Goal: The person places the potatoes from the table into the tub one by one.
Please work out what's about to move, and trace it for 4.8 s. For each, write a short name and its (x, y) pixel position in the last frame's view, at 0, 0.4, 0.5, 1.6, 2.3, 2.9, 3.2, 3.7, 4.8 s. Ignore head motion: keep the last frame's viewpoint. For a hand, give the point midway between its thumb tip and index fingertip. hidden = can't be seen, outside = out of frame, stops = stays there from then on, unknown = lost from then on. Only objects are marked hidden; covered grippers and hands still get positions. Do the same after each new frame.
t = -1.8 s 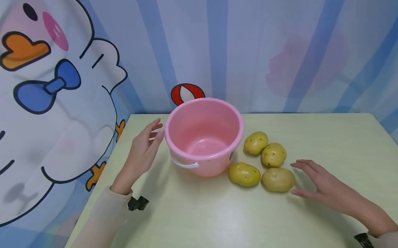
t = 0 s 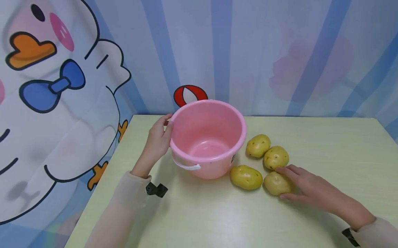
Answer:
tan potato: (280, 184) (280, 184) (280, 184) (290, 174) (290, 148) (285, 128) (272, 121) (251, 114) (232, 119)
right hand: (271, 178) (271, 179) (271, 179) (280, 171) (279, 149) (276, 132) (264, 124) (245, 119) (229, 122)

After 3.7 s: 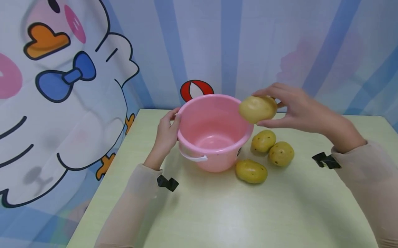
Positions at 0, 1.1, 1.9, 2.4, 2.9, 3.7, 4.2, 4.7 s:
tan potato: (258, 109) (238, 114) (205, 142) stops
right hand: (252, 113) (236, 116) (243, 114) (247, 116) (251, 117) (254, 132) (252, 143) (249, 152)

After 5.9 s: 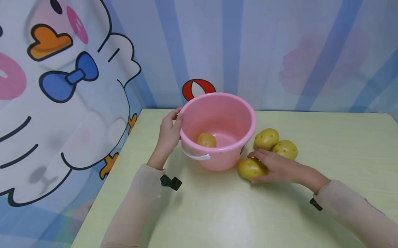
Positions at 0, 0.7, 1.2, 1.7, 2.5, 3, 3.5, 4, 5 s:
oblong yellow potato: (254, 169) (255, 169) (256, 169) (259, 166) (266, 159) (270, 152) (272, 145) (275, 138) (277, 117)
right hand: (245, 166) (246, 166) (248, 166) (251, 162) (256, 158) (261, 152) (263, 145) (265, 138) (267, 119)

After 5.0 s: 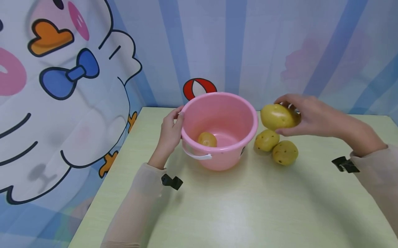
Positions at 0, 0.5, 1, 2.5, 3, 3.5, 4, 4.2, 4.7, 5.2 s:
oblong yellow potato: (280, 118) (268, 112) (251, 108) hidden hidden hidden hidden hidden hidden hidden
right hand: (269, 120) (259, 115) (244, 112) (253, 111) (259, 117) (266, 123) (271, 128) (272, 133) (274, 142) (274, 147)

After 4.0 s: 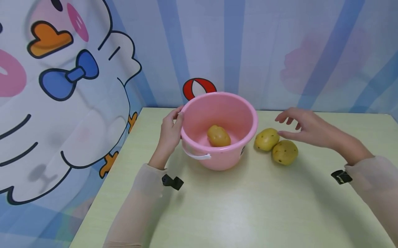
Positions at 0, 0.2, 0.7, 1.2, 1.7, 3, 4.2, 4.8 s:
right hand: (270, 128) (272, 133) (274, 142) (274, 147) (273, 150) (275, 155) (275, 156) (278, 153)

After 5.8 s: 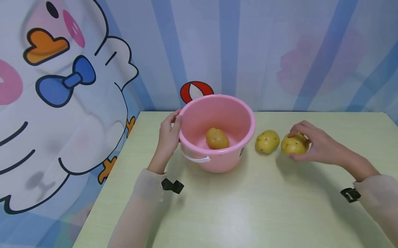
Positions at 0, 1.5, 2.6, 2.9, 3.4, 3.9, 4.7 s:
round spotted yellow potato: (295, 145) (285, 124) (251, 118) (245, 119) (230, 144) stops
right hand: (282, 147) (273, 128) (243, 121) (236, 123) (241, 119) (247, 119) (253, 119)

